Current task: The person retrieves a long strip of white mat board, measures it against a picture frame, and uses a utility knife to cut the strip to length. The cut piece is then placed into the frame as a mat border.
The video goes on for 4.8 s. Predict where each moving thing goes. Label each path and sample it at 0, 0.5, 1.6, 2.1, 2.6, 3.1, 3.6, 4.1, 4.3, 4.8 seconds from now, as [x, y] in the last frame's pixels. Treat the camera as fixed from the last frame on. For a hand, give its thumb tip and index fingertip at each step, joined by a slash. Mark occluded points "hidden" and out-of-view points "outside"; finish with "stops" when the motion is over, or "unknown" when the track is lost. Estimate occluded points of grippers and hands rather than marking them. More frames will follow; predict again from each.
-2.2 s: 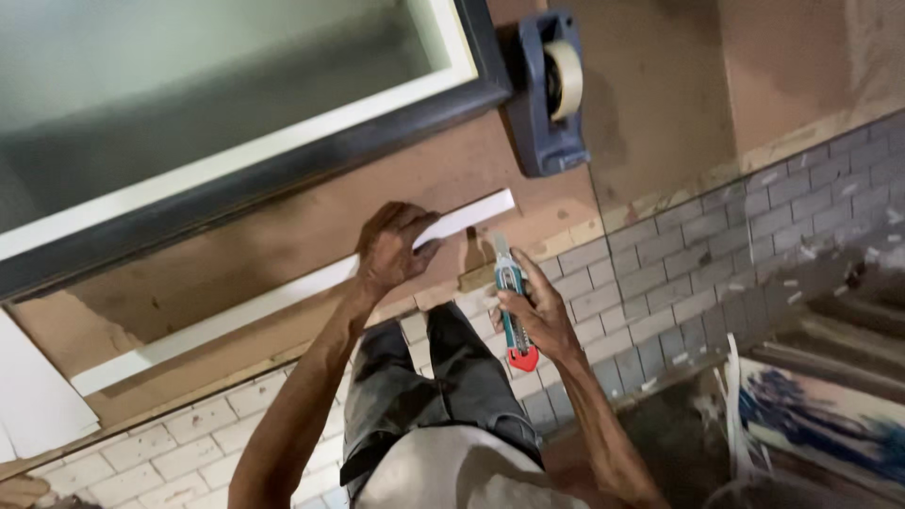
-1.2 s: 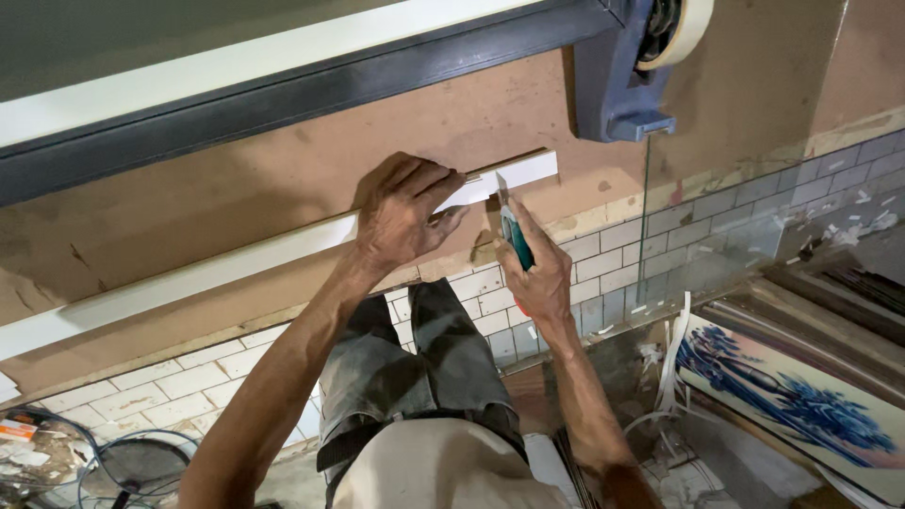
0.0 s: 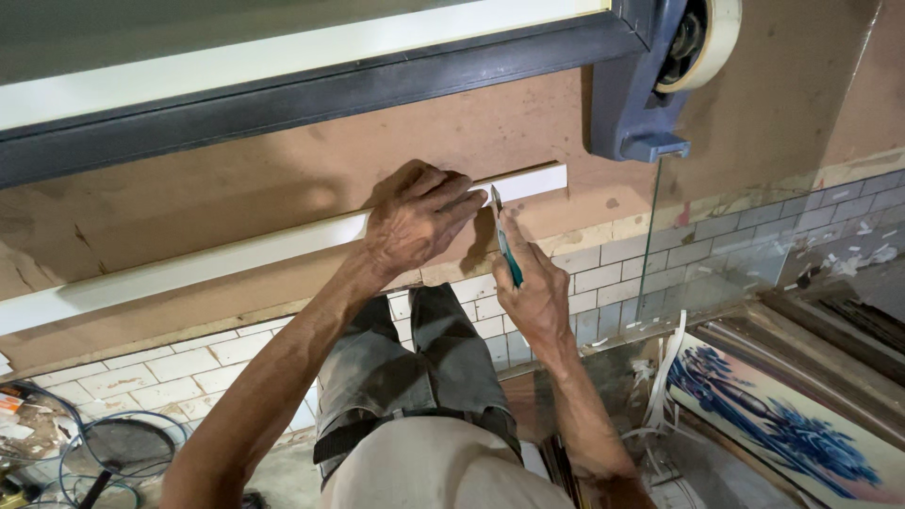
teal and red utility knife: [509, 259] [507, 258] [505, 254] [507, 256] [508, 263] [532, 269] [513, 250] [515, 249] [512, 250] [521, 289]
right hand: [505, 258]/[508, 210] [501, 260]/[508, 208] [496, 254]/[504, 204] [500, 262]/[505, 203] [503, 273]/[506, 216] [522, 271]/[529, 226] [507, 250]/[511, 201] [512, 266]/[510, 201] [506, 261]/[508, 198] [513, 291]/[513, 238]

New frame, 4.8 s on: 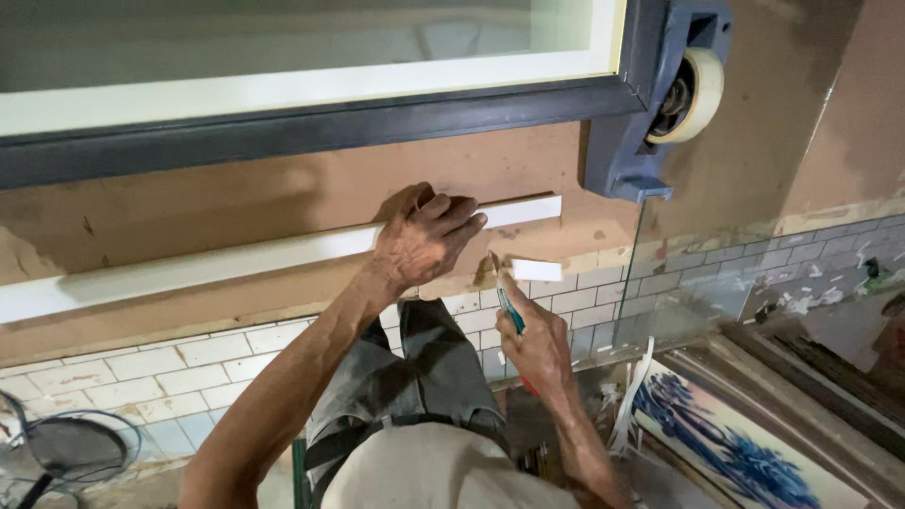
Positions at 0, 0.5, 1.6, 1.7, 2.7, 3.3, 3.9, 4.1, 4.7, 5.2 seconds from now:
teal and red utility knife: [512, 314] [516, 274] [510, 279] [510, 305] [511, 278] [513, 319] [508, 280] [511, 281] [515, 322] [515, 282]
stack of long white mat board strips: [283, 252] [287, 255] [291, 254] [287, 254] [295, 257] stops
right hand: [504, 315]/[508, 265] [509, 277]/[517, 230] [504, 292]/[507, 237] [503, 306]/[507, 253] [504, 286]/[509, 233] [500, 320]/[506, 269] [499, 279]/[508, 235] [502, 286]/[509, 233] [502, 318]/[508, 271] [508, 282]/[515, 237]

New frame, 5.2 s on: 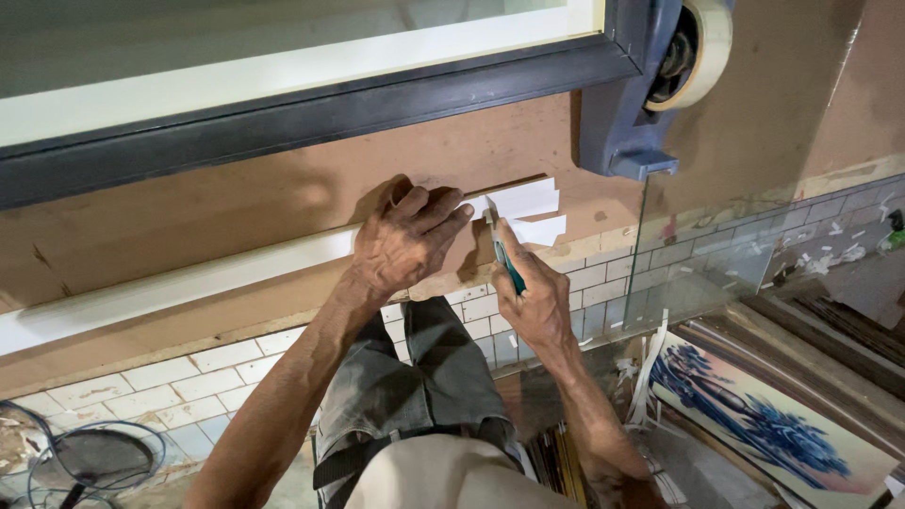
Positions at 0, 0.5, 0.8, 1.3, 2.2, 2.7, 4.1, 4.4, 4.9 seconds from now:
right hand: [502, 268]/[505, 219] [500, 276]/[498, 216] [501, 300]/[501, 239] [503, 270]/[507, 219] [500, 285]/[499, 223] [506, 274]/[514, 227] [502, 274]/[510, 225] [495, 270]/[501, 221] [498, 289]/[495, 223]

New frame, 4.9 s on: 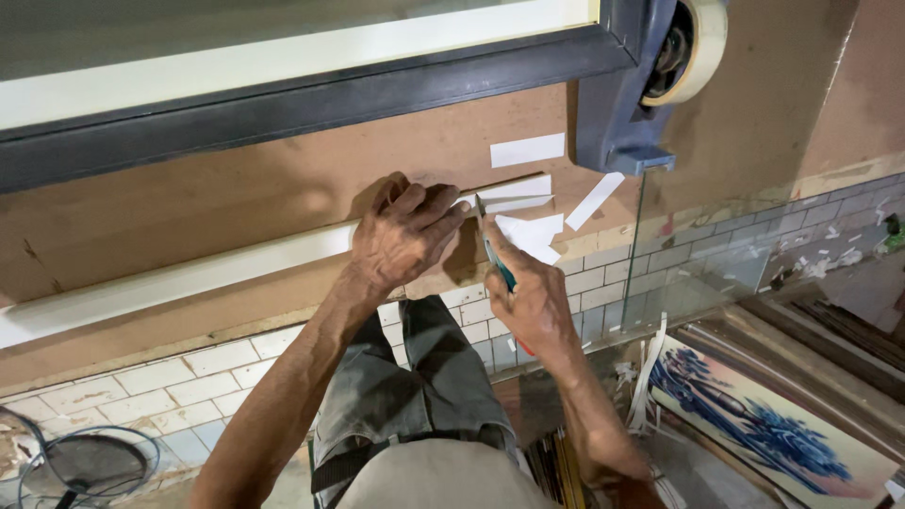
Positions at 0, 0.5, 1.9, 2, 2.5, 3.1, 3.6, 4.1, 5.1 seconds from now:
teal and red utility knife: [501, 267] [520, 291] [502, 281] [505, 288] [507, 268] [505, 282] [509, 271] [508, 272] [511, 281]
right hand: [495, 283]/[491, 216] [506, 295]/[511, 244] [496, 291]/[492, 229] [496, 299]/[493, 241] [494, 271]/[501, 220] [500, 293]/[494, 233] [500, 275]/[504, 225] [504, 285]/[494, 221] [506, 283]/[513, 236]

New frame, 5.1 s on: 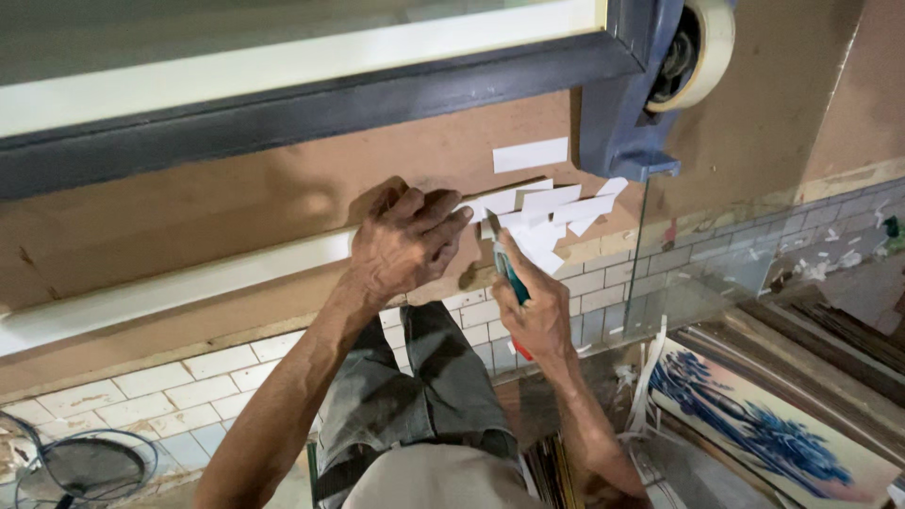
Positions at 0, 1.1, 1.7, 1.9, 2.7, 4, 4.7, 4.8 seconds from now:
teal and red utility knife: [512, 280] [503, 279] [517, 312] [513, 310] [504, 278] [510, 293] [499, 283] [500, 282]
right hand: [507, 282]/[514, 234] [494, 285]/[494, 222] [501, 314]/[505, 274] [501, 322]/[516, 267] [493, 288]/[507, 239] [499, 301]/[512, 255] [489, 290]/[501, 244] [485, 290]/[499, 242]

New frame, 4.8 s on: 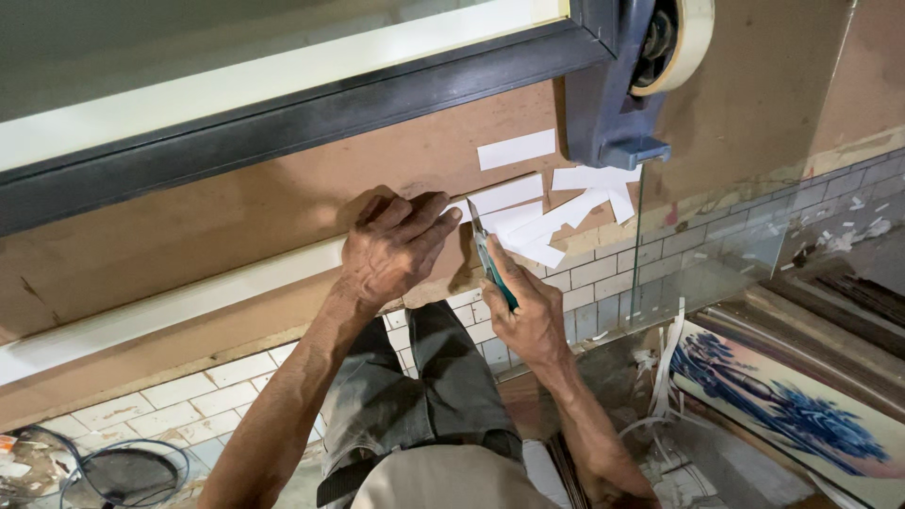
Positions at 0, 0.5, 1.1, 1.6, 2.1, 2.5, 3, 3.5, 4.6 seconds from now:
teal and red utility knife: [495, 277] [498, 278] [511, 283] [503, 276] [507, 305] [503, 275] [507, 293] [511, 278] [519, 289]
right hand: [482, 285]/[491, 237] [488, 293]/[492, 234] [504, 293]/[510, 242] [494, 289]/[494, 235] [503, 321]/[501, 264] [496, 286]/[499, 236] [501, 309]/[499, 251] [505, 291]/[511, 241] [510, 302]/[516, 254]

